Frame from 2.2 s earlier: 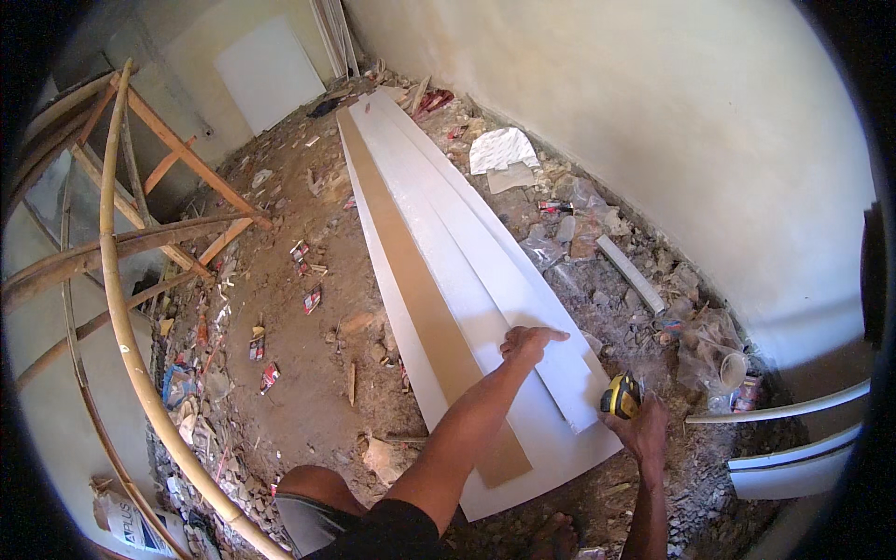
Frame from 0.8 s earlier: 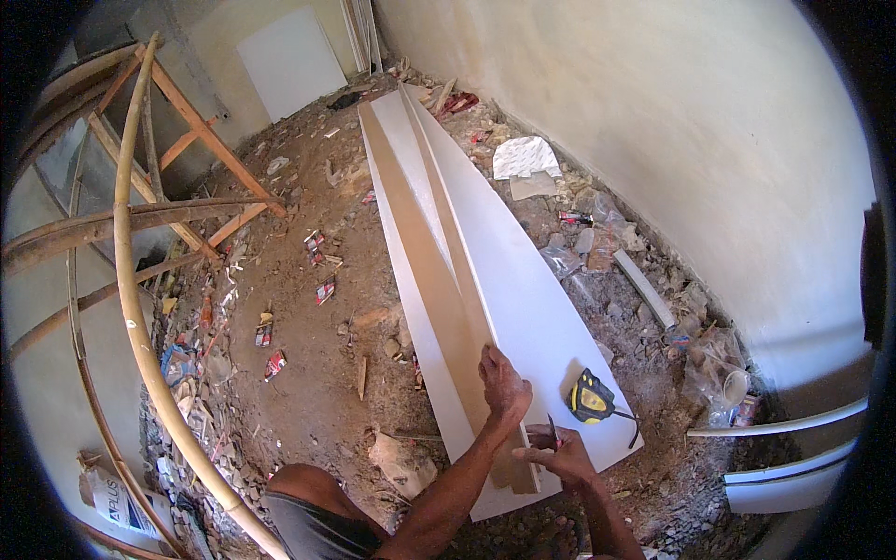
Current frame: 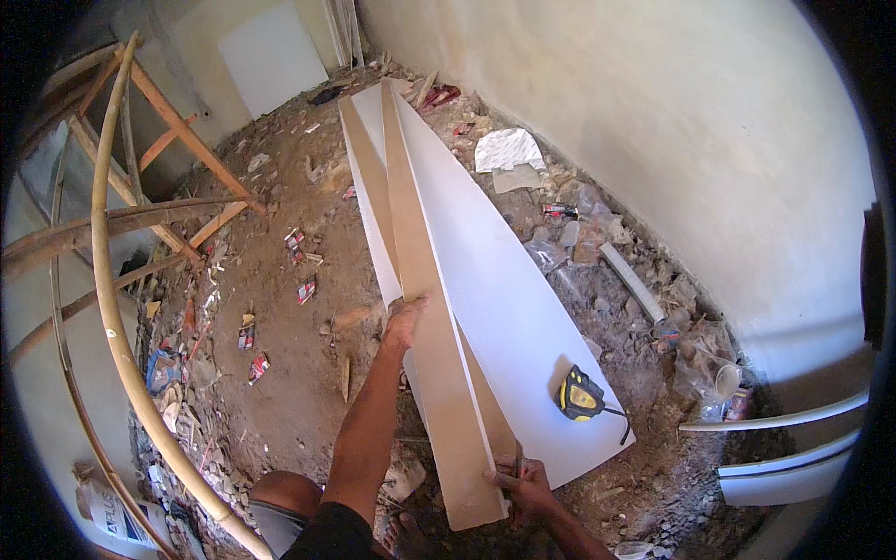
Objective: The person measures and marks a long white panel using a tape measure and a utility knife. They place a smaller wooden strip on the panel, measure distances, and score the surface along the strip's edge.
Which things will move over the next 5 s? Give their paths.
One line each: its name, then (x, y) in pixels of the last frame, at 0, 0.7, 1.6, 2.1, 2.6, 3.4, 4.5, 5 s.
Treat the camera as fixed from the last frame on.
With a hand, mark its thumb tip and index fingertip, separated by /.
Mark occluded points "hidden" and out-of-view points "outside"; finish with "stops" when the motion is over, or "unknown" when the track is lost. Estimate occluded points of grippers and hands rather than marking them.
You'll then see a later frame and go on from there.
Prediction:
long brown strip with white back: (417, 273) (405, 291) (419, 291) (412, 293) (410, 291) (414, 309) (429, 311) (432, 303)
red utility knife: (518, 463) (522, 485) (533, 480) (518, 473) (517, 463) (557, 472) (563, 495) (560, 487)
left hand: (429, 295)/(426, 294) (418, 337)/(419, 332) (433, 331)/(429, 321) (417, 325)/(421, 319) (416, 321)/(418, 316) (443, 328)/(430, 327) (454, 345)/(441, 344) (445, 336)/(437, 336)
right hand: (487, 477)/(489, 471) (501, 503)/(502, 493) (517, 494)/(525, 477) (505, 482)/(515, 477) (505, 479)/(517, 473) (548, 472)/(546, 464) (540, 499)/(549, 502) (537, 488)/(544, 493)

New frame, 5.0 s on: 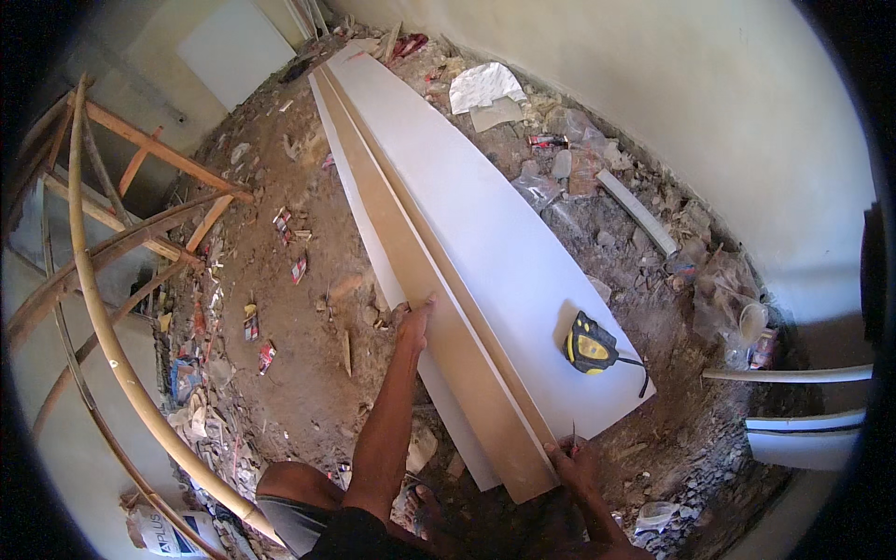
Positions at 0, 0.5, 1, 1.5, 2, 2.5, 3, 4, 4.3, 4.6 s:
long brown strip with white back: (410, 263) (375, 269) (410, 281) (414, 272) (410, 274) (411, 274) (406, 270) (379, 186) stops
red utility knife: (573, 445) (553, 453) (551, 490) (547, 490) (547, 492) (549, 491) (550, 490) hidden hidden hidden
left hand: (431, 295)/(425, 296) (376, 294)/(379, 297) (396, 285)/(396, 285) (420, 282)/(408, 281) (416, 284)/(402, 281) (416, 287)/(402, 286) (419, 287)/(399, 290) (487, 399)/(436, 363) (494, 527)/(460, 514) (446, 474)/(442, 455)
right hand: (548, 448)/(557, 452) (543, 448)/(550, 444) (528, 476)/(532, 479) (532, 469)/(531, 477) (530, 470)/(532, 476) (533, 469)/(533, 477) (535, 472)/(534, 479) (571, 485)/(591, 479) (609, 491)/(620, 491) (579, 467)/(601, 456)

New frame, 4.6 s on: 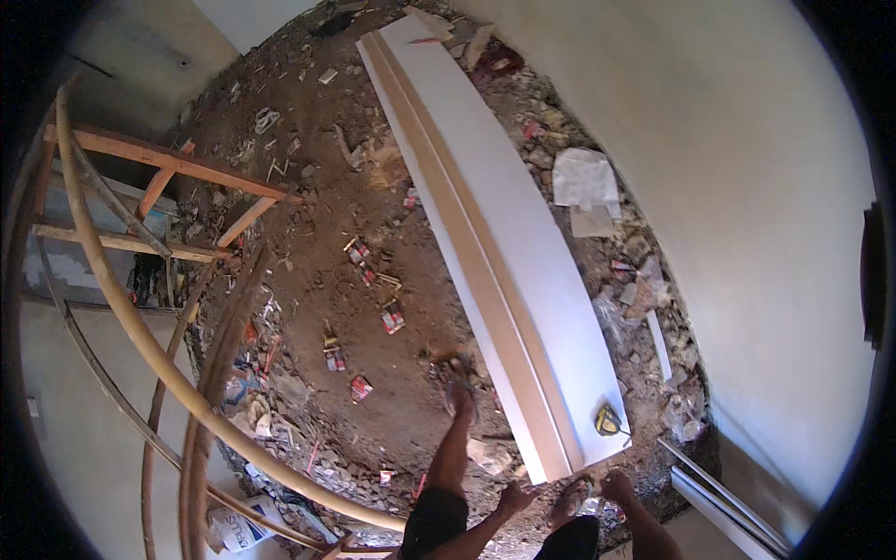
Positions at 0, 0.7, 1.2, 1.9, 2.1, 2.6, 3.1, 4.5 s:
long brown strip with white back: (465, 259) (465, 259) (465, 259) (465, 259) (465, 259) (465, 259) (465, 259) (388, 86)
red utility knife: hidden (517, 243) (463, 236) (395, 133) (395, 120) (376, 93) hidden hidden
left hand: (542, 489)/(531, 474) (332, 373)/(328, 366) (307, 279)/(310, 282) (283, 132)/(287, 139) (279, 121)/(282, 129) (292, 67)/(291, 75) (351, 41)/(351, 48) (361, 48)/(374, 34)
right hand: (597, 486)/(605, 480) (508, 252)/(509, 245) (453, 234)/(459, 247) (384, 133)/(392, 139) (384, 121)/(388, 126) (365, 93)/(366, 97) (383, 145)/(391, 152) (427, 165)/(440, 170)

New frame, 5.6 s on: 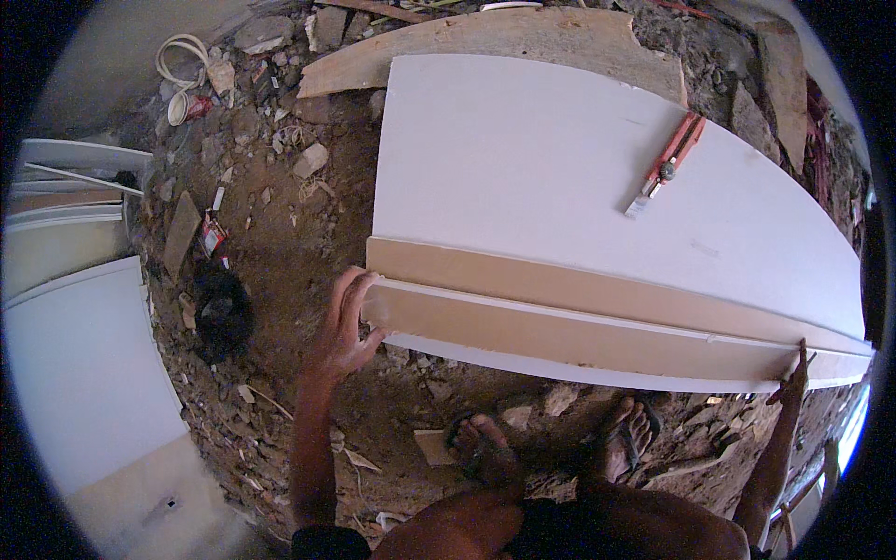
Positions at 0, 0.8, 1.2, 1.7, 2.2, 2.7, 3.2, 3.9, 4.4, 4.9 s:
long brown strip with white back: (616, 347) (616, 353) (615, 353) (617, 352) (616, 351) (615, 351) (721, 353) (728, 345) (743, 346) (768, 348)
red utility knife: hidden hidden hidden hidden hidden hidden hidden (785, 356) (796, 354) (734, 281)
left hand: (383, 329)/(372, 274) (384, 331)/(376, 277) (386, 330)/(377, 276) (385, 332)/(377, 275) (384, 329)/(381, 276) (384, 329)/(379, 275) (423, 324)/(400, 271) (595, 378)/(646, 353) (619, 387)/(658, 351) (613, 386)/(643, 352)
right hand: (784, 369)/(806, 341) (779, 365)/(794, 350) (800, 349)/(795, 349) (788, 368)/(800, 345) (790, 371)/(802, 345) (786, 369)/(802, 344) (788, 344)/(784, 361) (789, 335)/(780, 373) (794, 342)/(790, 358) (731, 291)/(736, 291)

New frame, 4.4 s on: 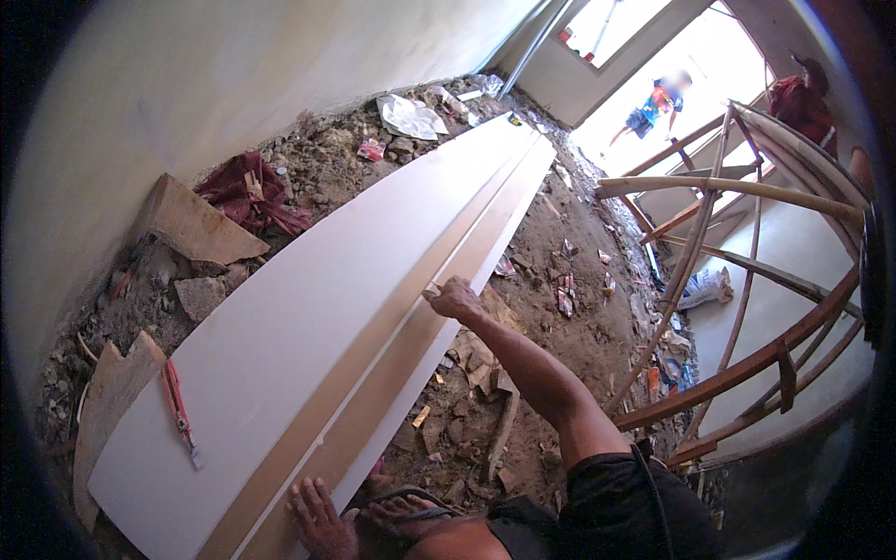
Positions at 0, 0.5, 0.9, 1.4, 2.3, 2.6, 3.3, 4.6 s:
long brown strip with white back: (406, 350) (427, 323) (438, 318) (392, 422) (308, 486) (318, 483) (324, 484) (331, 490)
red utility knife: (438, 288) (300, 381) (166, 444) (430, 478) (378, 354) (377, 359) outside outside
left hand: (349, 511)/(317, 480) (344, 516)/(309, 495) (339, 524)/(300, 507) (334, 518)/(293, 505) outside (311, 525)/outside (311, 507)/(263, 552) (312, 510)/(269, 546)
right hand: (422, 292)/(443, 293) (305, 388)/(313, 378) (195, 429)/(189, 414) (442, 489)/(384, 468) (384, 372)/(389, 362) (385, 368)/(384, 356) outside outside

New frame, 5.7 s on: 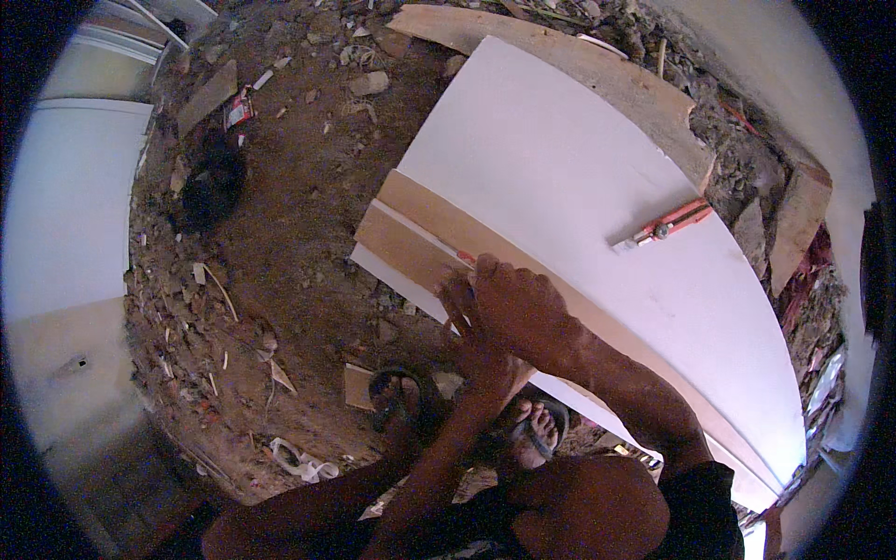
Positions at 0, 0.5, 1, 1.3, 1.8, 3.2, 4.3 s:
long brown strip with white back: hidden hidden (566, 391) (570, 394) (574, 384) (661, 425) (704, 470)
red utility knife: (463, 258) (401, 218) (401, 218) (423, 230) (464, 259) (602, 362) outside
right hand: (464, 293)/(484, 277) (422, 253)/(422, 230) (420, 250)/(423, 228) (437, 265)/(448, 250) (465, 296)/(480, 278) (610, 388)/(621, 374) outside

